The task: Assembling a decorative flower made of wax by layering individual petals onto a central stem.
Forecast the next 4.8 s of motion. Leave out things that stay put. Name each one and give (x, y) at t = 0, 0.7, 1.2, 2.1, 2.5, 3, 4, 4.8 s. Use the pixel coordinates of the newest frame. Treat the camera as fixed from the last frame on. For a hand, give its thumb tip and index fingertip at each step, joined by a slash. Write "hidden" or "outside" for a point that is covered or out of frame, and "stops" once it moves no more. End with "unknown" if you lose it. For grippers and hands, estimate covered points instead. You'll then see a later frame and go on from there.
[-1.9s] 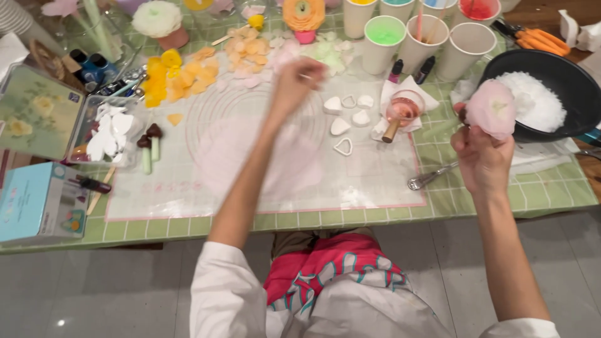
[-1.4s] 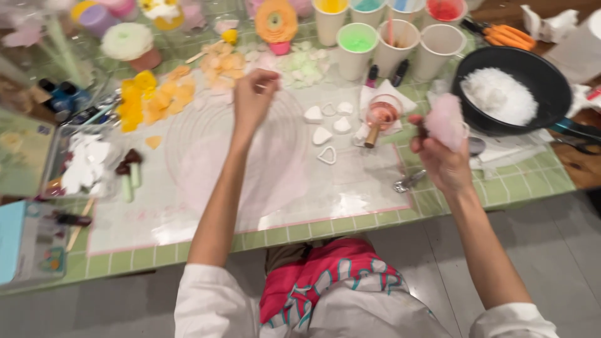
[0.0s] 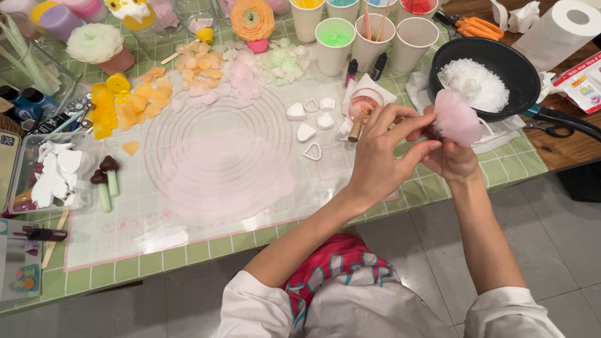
pink wax flower on a stem: (456, 117) (452, 117) (447, 118) (417, 127) (399, 130) (397, 125) (409, 120) (419, 131)
pale pink wax petal: (177, 104) (177, 104) (177, 104) (177, 104) (177, 104) (177, 104) hidden (363, 89)
left hand: (436, 146)/(434, 113) (433, 145)/(422, 103) (428, 143)/(426, 116) (376, 132)/(394, 111) (371, 120)/(385, 105) (380, 116)/(386, 94) (176, 102)/(176, 94) (353, 91)/(354, 86)
right hand: (451, 144)/(426, 119) (445, 146)/(426, 116) (437, 147)/(423, 113) (392, 135)/(412, 108) (378, 139)/(400, 113) (381, 139)/(402, 112) (393, 137)/(394, 117) (396, 143)/(417, 115)

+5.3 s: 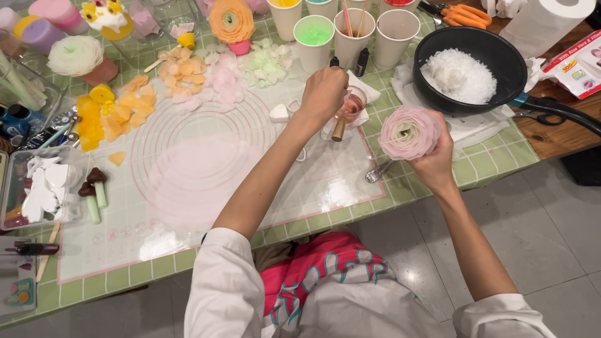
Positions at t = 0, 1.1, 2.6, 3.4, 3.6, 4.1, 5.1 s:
pink wax flower on a stem: (409, 132) (416, 128) (399, 136) (400, 134) (398, 139) (396, 145) (400, 145)
left hand: (339, 89)/(341, 88) (337, 100)/(342, 94) (389, 104)/(395, 99) (393, 138)/(398, 100) (388, 139)/(395, 105) (385, 143)/(394, 115) (391, 143)/(402, 114)
right hand: (389, 145)/(413, 113) (391, 145)/(405, 116) (377, 150)/(397, 108) (377, 148)/(397, 111) (380, 150)/(400, 119) (385, 150)/(395, 121) (391, 148)/(404, 134)

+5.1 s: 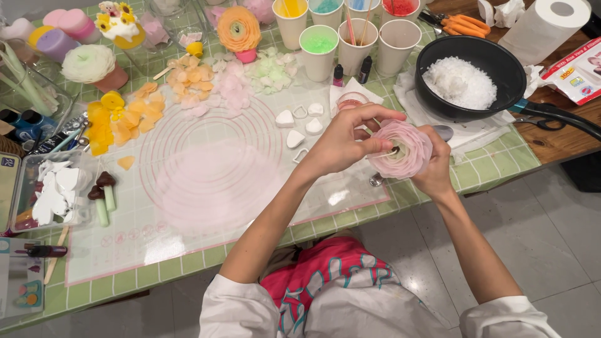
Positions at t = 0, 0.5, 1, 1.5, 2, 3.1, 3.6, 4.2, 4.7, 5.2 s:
pink wax flower on a stem: (401, 149) (388, 141) (390, 149) (380, 116) (377, 119) (378, 114) (381, 114) (397, 122) (395, 130) (388, 131)
left hand: (392, 146)/(402, 119) (380, 137)/(390, 113) (381, 145)/(398, 117) (388, 144)/(385, 78) (385, 145)/(388, 87) (388, 133)/(389, 90) (392, 134)/(386, 85) (405, 132)/(399, 80) (401, 106)/(404, 100) (389, 102)/(393, 102)
right hand: (392, 152)/(404, 139) (390, 166)/(391, 127) (392, 159)/(398, 129) (387, 137)/(397, 111) (388, 137)/(392, 110) (382, 135)/(393, 115) (386, 134)/(398, 112) (385, 131)/(393, 111) (383, 141)/(388, 112) (379, 146)/(384, 117)

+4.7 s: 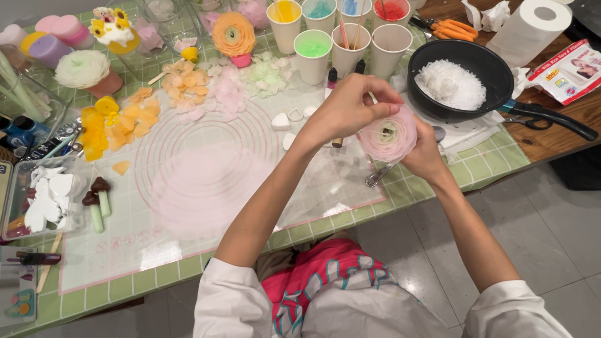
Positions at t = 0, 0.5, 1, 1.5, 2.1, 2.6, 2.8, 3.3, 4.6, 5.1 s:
pink wax flower on a stem: (388, 133) (381, 134) (384, 125) (392, 120) (403, 124) (401, 131) (399, 132) (394, 137) (391, 135) (383, 143)
left hand: (394, 109)/(396, 104) (382, 105)/(386, 106) (387, 99)/(383, 74) (406, 136)/(407, 96) (403, 176)/(402, 95) (401, 163)/(392, 94) (395, 159)/(385, 96) (370, 136)/(370, 101) (251, 99)/(251, 90) (186, 120)/(181, 119)
right hand: (377, 144)/(382, 116) (373, 149)/(377, 120) (375, 140)/(382, 112) (381, 135)/(386, 114) (385, 136)/(388, 116) (384, 145)/(390, 119) (383, 144)/(390, 117) (379, 147)/(385, 123) (385, 145)/(386, 126) (376, 158)/(378, 137)

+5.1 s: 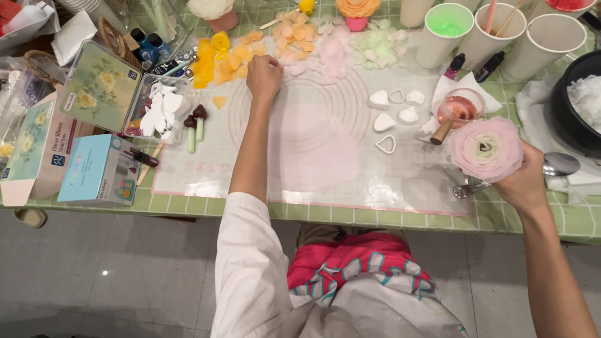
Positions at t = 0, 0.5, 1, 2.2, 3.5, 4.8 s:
pink wax flower on a stem: (485, 149) (500, 150) (507, 157) (515, 159) (493, 149) (495, 149)
pale pink wax petal: hidden (295, 66) (277, 53) hidden (503, 111) (504, 116)
left hand: (280, 68)/(276, 67) (290, 70)/(288, 64) (280, 52)/(279, 51) (432, 88)/(437, 86) (502, 108)/(505, 104) (501, 113)/(506, 114)
right hand: (470, 162)/(482, 141) (481, 162)/(496, 138) (488, 168)/(510, 137) (495, 165)/(528, 136) (475, 160)/(531, 107) (478, 156)/(506, 125)

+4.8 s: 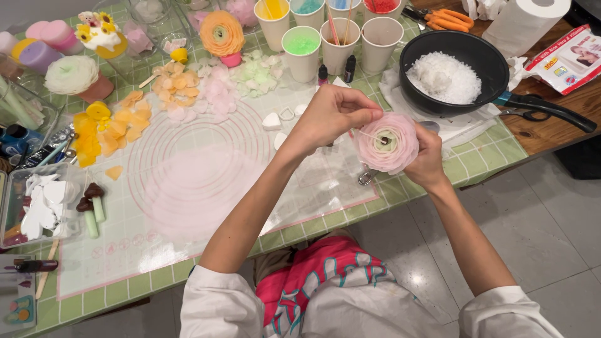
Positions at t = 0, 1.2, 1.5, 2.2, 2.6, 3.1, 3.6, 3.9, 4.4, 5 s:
pink wax flower on a stem: (386, 142) (384, 138) (384, 138) (383, 135) (386, 133) (391, 131) (390, 126) (397, 124) (398, 127) (405, 128)
pale pink wax petal: hidden hidden hidden hidden hidden hidden hidden (186, 115) (168, 108) (164, 101)
left hand: (374, 115)/(379, 114) (376, 108)/(377, 111) (377, 107)/(378, 111) (372, 107)/(377, 102) (367, 111)/(370, 117) (361, 103)/(369, 97) (167, 104)/(169, 100) (175, 109)/(172, 110) (157, 107)/(154, 104) (154, 99)/(150, 96)
right hand: (377, 152)/(386, 121) (379, 146)/(385, 122) (380, 145)/(386, 124) (380, 143)/(383, 125) (381, 141)/(388, 120) (386, 136)/(392, 120) (383, 130)/(385, 120) (384, 130)/(386, 114) (386, 135)/(391, 116) (396, 136)/(403, 119)

